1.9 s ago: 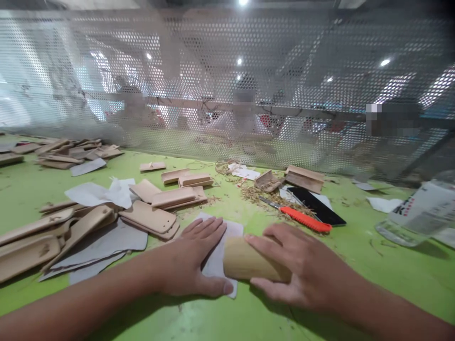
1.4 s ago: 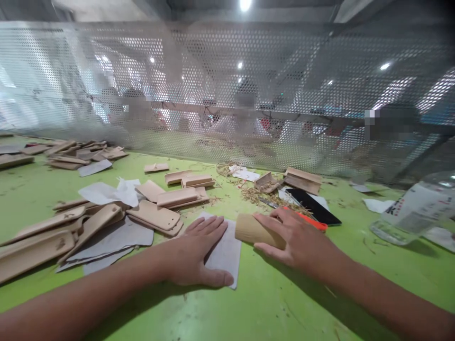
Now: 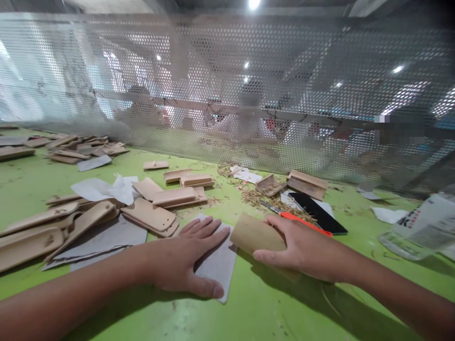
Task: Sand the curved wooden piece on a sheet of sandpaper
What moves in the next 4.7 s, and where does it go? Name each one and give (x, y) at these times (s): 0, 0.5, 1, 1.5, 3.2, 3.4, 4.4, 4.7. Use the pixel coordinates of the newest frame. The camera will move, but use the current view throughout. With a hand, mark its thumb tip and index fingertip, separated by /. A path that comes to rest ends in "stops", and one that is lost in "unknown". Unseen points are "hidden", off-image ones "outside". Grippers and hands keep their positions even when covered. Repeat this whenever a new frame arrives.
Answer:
curved bamboo piece: (264, 243) (266, 239) (265, 249) (277, 260) (280, 289) (267, 267) (270, 272) (274, 284)
left hand: (225, 301)/(226, 227) (233, 288)/(227, 227) (234, 276)/(226, 227) (221, 254)/(240, 245) (228, 302)/(240, 244) (225, 301)/(237, 244) (225, 304)/(227, 233) (224, 297)/(222, 230)
right hand: (253, 254)/(258, 231) (257, 231)/(246, 225) (264, 259)/(242, 230) (294, 267)/(263, 247) (276, 314)/(260, 262) (264, 308)/(245, 271) (267, 297)/(253, 246) (273, 309)/(256, 249)

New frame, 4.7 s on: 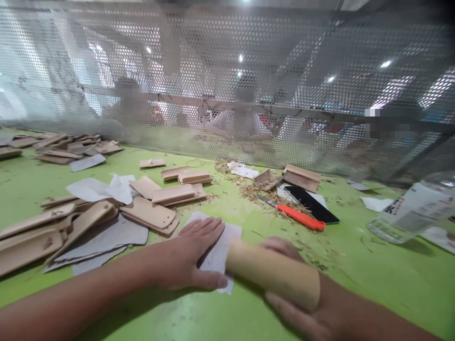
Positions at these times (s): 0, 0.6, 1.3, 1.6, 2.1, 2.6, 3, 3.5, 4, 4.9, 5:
curved bamboo piece: (273, 272) (272, 274) (270, 276) (268, 274) (268, 271) (268, 259) (267, 263) (280, 230) (274, 261) (253, 266) (252, 261)
left hand: (227, 287)/(222, 224) (222, 286)/(220, 224) (230, 300)/(236, 237) (232, 303)/(233, 233) (231, 304)/(231, 232) (233, 301)/(234, 231) (232, 303)/(230, 230) (233, 302)/(230, 226) (235, 249)/(234, 257) (233, 234)/(203, 252) (233, 231)/(202, 248)

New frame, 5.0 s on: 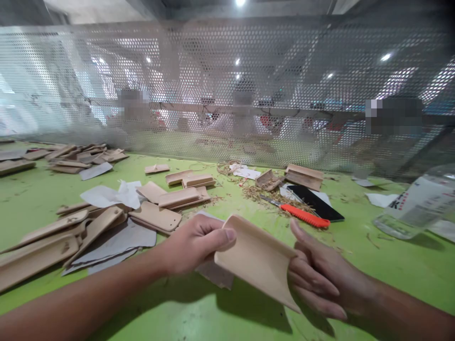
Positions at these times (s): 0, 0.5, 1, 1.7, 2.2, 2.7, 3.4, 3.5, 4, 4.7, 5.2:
curved bamboo piece: (257, 260) (269, 279) (275, 245) (269, 246) (260, 238) (257, 266) (257, 273) (258, 243) (259, 239) (259, 240) (256, 253)
left hand: (238, 231)/(209, 249) (249, 247)/(230, 267) (238, 270)/(236, 220) (234, 287)/(232, 226) (237, 286)/(234, 227) (233, 294)/(232, 229) unknown
right hand: (285, 227)/(332, 291) (295, 252)/(246, 268) (277, 265)/(260, 225) (268, 256)/(256, 218) (247, 245)/(254, 218) (245, 261)/(248, 228) (245, 267)/(249, 233) (246, 262)/(251, 230) (247, 261)/(252, 228) (248, 263)/(248, 227) (248, 267)/(247, 230)

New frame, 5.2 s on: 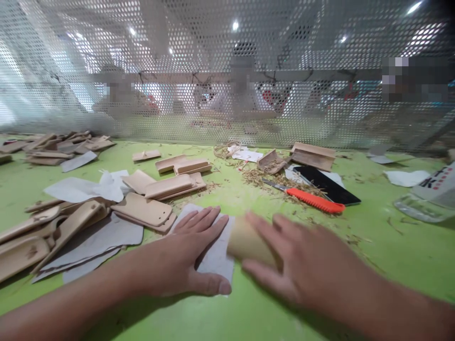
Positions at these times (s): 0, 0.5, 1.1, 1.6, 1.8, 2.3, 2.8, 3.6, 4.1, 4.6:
curved bamboo piece: (257, 246) (253, 267) (256, 236) (255, 235) (253, 240) (255, 230) (254, 240) (261, 217) (259, 285) (264, 263)
pale gray sandpaper sheet: (205, 246) (204, 247) (205, 245) (205, 244) (204, 246) (203, 245) (203, 246) (205, 250) (202, 259) (202, 259)
left hand: (233, 294)/(225, 217) (232, 300)/(223, 219) (232, 299)/(221, 218) (234, 300)/(223, 218) (234, 300)/(223, 217) (233, 297)/(223, 216) (230, 297)/(222, 217) (229, 306)/(223, 219) (240, 242)/(217, 255) (250, 259)/(212, 252)
right hand: (247, 263)/(246, 220) (246, 268)/(241, 223) (241, 270)/(240, 222) (242, 265)/(239, 218) (242, 272)/(239, 223) (246, 257)/(244, 213) (245, 265)/(240, 219) (250, 227)/(250, 191) (282, 307)/(237, 315) (264, 229)/(229, 281)

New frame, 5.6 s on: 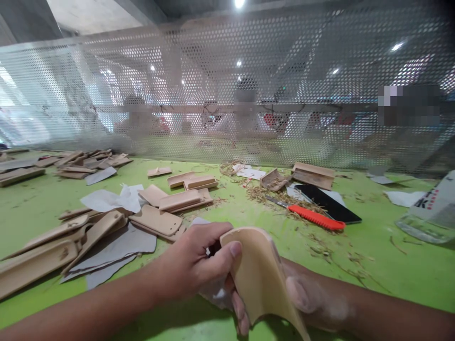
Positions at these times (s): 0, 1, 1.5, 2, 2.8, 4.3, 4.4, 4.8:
curved bamboo piece: (260, 279) (258, 282) (259, 282) (259, 283) (257, 263) (262, 280) (263, 281) (271, 226)
left hand: (242, 246)/(229, 266) (221, 214)/(221, 258) (228, 229)/(221, 257) (229, 234)/(230, 258) (237, 225)/(264, 252) (221, 246)/(237, 234) (221, 246)/(237, 234) (227, 249)/(229, 246)
right hand: (294, 293)/(226, 291) (281, 274)/(223, 291) (278, 276)/(226, 290) (279, 279)/(229, 296) (300, 316)/(236, 271) (267, 324)/(243, 261) (270, 338)/(243, 268) (281, 194)/(245, 232)

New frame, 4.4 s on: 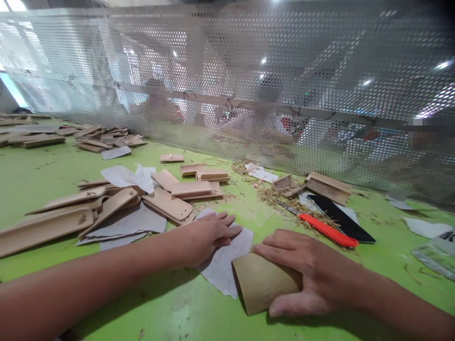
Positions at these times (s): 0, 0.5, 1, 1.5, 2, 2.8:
curved bamboo piece: (269, 280) (288, 229) (286, 236) (274, 239) (306, 251) outside
pale gray sandpaper sheet: (219, 252) (221, 251) (228, 254) (228, 254) (221, 248) (287, 274)
left hand: (229, 240)/(245, 231) (235, 243)/(236, 240) unknown
right hand: (274, 334)/(249, 264) (304, 199)/(259, 229) (298, 207)/(255, 239) (307, 264)/(253, 251) (322, 224)/(263, 250) outside/(283, 272)

